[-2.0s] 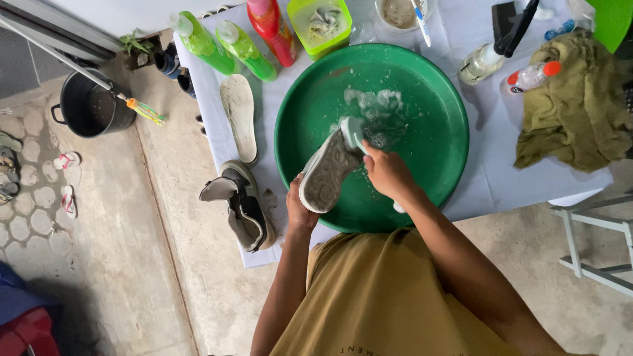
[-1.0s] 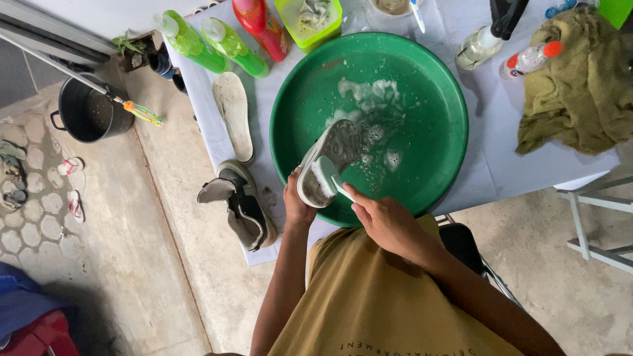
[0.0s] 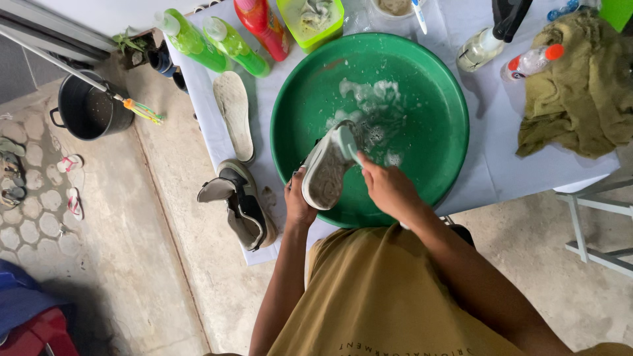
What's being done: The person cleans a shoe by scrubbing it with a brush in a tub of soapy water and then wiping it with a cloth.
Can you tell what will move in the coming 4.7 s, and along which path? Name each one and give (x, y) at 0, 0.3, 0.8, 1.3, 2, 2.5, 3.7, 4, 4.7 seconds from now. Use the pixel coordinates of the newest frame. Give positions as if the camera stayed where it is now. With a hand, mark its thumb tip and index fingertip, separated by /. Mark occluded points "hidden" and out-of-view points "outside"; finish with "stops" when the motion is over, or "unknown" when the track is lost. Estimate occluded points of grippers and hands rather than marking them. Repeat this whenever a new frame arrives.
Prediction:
black and white sneaker: (327, 166) (339, 173) (374, 163) (363, 159) (361, 166) (365, 160) (369, 162) (365, 159) (363, 161)
mint green scrub brush: (355, 154) (382, 134) (402, 148) (413, 152) (423, 155) (386, 140) (374, 145) (395, 140) (364, 152)
left hand: (300, 171)/(312, 165) (313, 166)/(320, 180) (377, 168)/(367, 185) (381, 194)/(371, 194) (359, 149)/(351, 135) (362, 183)/(364, 169) (350, 175)/(349, 186) (350, 174)/(349, 189) (347, 171)/(344, 171)
right hand: (364, 174)/(361, 156) (388, 148)/(384, 129) (412, 168)/(405, 148) (423, 163)/(417, 146) (432, 173)/(428, 154) (396, 156)/(390, 137) (371, 185)/(391, 165) (384, 167)/(394, 161) (365, 174)/(374, 171)

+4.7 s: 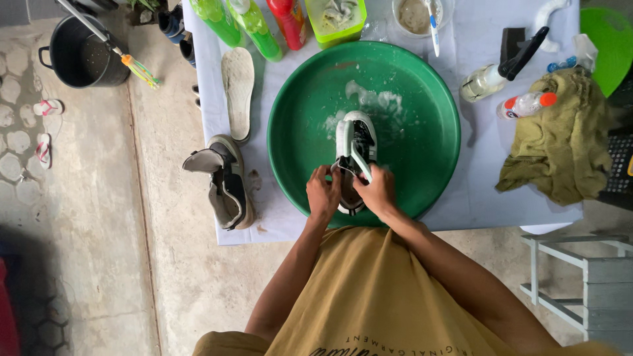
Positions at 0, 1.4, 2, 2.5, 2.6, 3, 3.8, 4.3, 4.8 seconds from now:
mint green scrub brush: (356, 154) (371, 132) (353, 152) (400, 149) (388, 153) (393, 155) (416, 152) (407, 148) (390, 188)
left hand: (337, 168)/(333, 169) (347, 172)/(344, 148) (335, 163)/(333, 153) (350, 180)/(354, 158) (350, 180)/(352, 161) (356, 176)/(352, 162) (376, 182)/(363, 167) (356, 178)/(354, 168) (358, 186)/(355, 160)
right hand: (353, 175)/(362, 175) (360, 166)/(378, 157) (358, 171)/(364, 160) (373, 178)/(384, 167) (367, 185)/(384, 170) (377, 177)/(385, 174) (410, 167)/(409, 175) (407, 160)/(408, 155) (397, 197)/(392, 183)

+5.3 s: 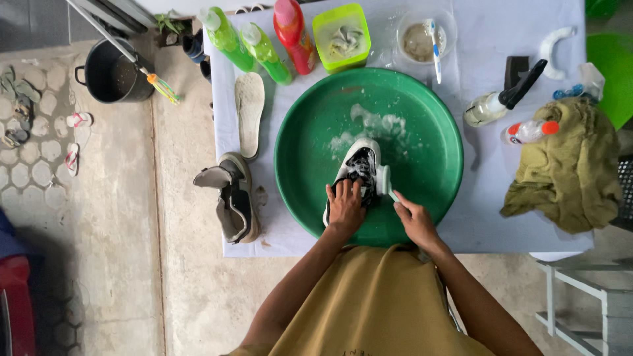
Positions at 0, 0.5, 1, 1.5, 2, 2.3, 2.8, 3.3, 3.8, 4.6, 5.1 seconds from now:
black and white sneaker: (354, 183) (352, 181) (361, 177) (351, 173) (362, 173) (343, 166) (350, 169) (340, 157) (337, 161) (336, 157) (345, 160)
mint green scrub brush: (392, 194) (402, 192) (393, 160) (378, 153) (391, 154) (380, 162) (386, 153) (404, 175) (347, 153) (377, 136) (362, 137)
left hand: (363, 209)/(359, 180) (353, 225)/(339, 205) (358, 201)/(350, 193) (341, 181)/(340, 186) (348, 188)/(339, 208) (304, 172)/(329, 176) (339, 183)/(335, 206) (342, 198)/(345, 195) (343, 186)/(315, 156) (349, 140)/(320, 127) (363, 150)/(352, 127)
right hand: (396, 205)/(395, 192) (406, 203)/(405, 189) (401, 179)/(399, 162) (381, 174)/(377, 157) (398, 172)/(397, 152) (392, 186)/(387, 163) (393, 170)/(389, 152) (406, 187)/(406, 172) (351, 170)/(346, 150) (379, 148)/(379, 133) (360, 154)/(363, 135)

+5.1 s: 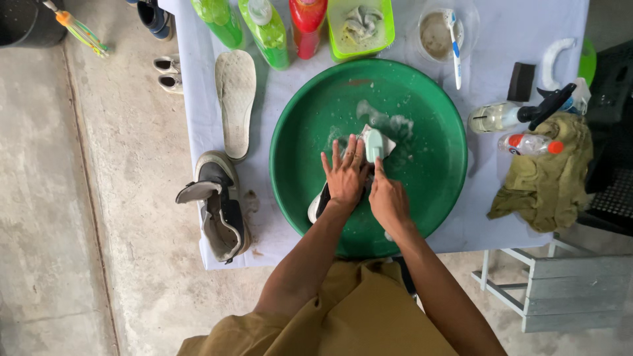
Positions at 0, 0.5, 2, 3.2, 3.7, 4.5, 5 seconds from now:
black and white sneaker: (348, 176) (346, 175) (357, 182) (352, 188) (354, 184) stops
mint green scrub brush: (377, 160) (369, 168) (405, 142) (381, 135) (395, 132) (386, 180) (388, 143)
left hand: (367, 166)/(359, 141) (364, 172)/(360, 144) (371, 177)/(362, 150) (366, 180)/(366, 163) (369, 179)/(366, 164) (364, 176)/(362, 160) (364, 171)/(361, 158)
right hand: (374, 180)/(377, 157) (372, 190)/(373, 169) (392, 161)/(399, 143) (375, 145)/(378, 126) (386, 147)/(391, 128) (382, 199)/(384, 176) (383, 162)/(381, 141)

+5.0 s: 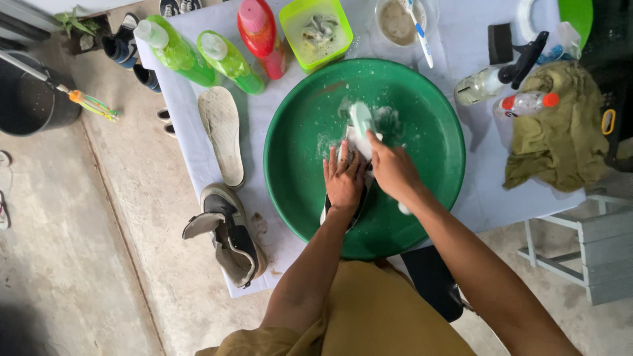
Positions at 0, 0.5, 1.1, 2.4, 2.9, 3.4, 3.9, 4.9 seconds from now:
black and white sneaker: (349, 180) (350, 178) (338, 171) (334, 154) (326, 156) (331, 164) (337, 168) (337, 168)
mint green scrub brush: (369, 133) (364, 123) (435, 65) (431, 78) stops
olive green cloth: (558, 129) (558, 129) (558, 129) (558, 129) (544, 132) (575, 158) (584, 211) (512, 205)
left hand: (363, 165)/(357, 153) (361, 167)/(357, 155) (360, 213)/(350, 198) (367, 204)/(362, 206) (369, 206)/(361, 199) (396, 211)/(394, 197) (513, 251)/(497, 222) (309, 214)/(315, 211)
right hand: (375, 153)/(368, 133) (362, 129)/(362, 110) (424, 80)/(430, 56) (457, 213)/(463, 204) (485, 158)/(515, 144) (582, 190)/(573, 191) (511, 231)/(503, 229) (459, 248)/(450, 223)

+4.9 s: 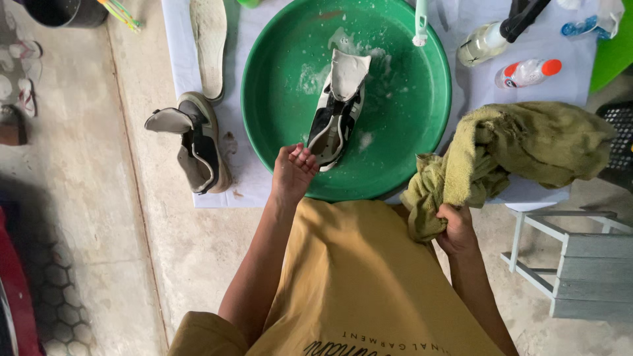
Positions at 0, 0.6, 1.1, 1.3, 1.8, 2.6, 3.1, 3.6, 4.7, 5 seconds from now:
black and white sneaker: (336, 116) (352, 110) (361, 136) (373, 141) (367, 121) (337, 114) (358, 112) (358, 112) (367, 110) (354, 111)
olive green cloth: (500, 158) (496, 149) (538, 130) (544, 130) (504, 129) (570, 159) (566, 172) (544, 151) (584, 188) (570, 173)
left hand: (293, 146)/(301, 146) (334, 125)/(347, 132) (364, 144)/(362, 165) (388, 152)/(391, 156) (364, 132)/(371, 132) (307, 93)/(319, 103) (473, 163)/(464, 163) (478, 145)/(488, 155) (362, 137)/(354, 119) (400, 131)/(398, 108)
right hand: (438, 211)/(435, 183) (450, 209)/(455, 190) (433, 157)/(432, 145) (415, 162)/(418, 146) (400, 199)/(398, 186) (556, 231)/(580, 179) (596, 192)/(571, 188) (496, 182)/(491, 168) (613, 196)/(581, 166) (594, 190)/(571, 165)

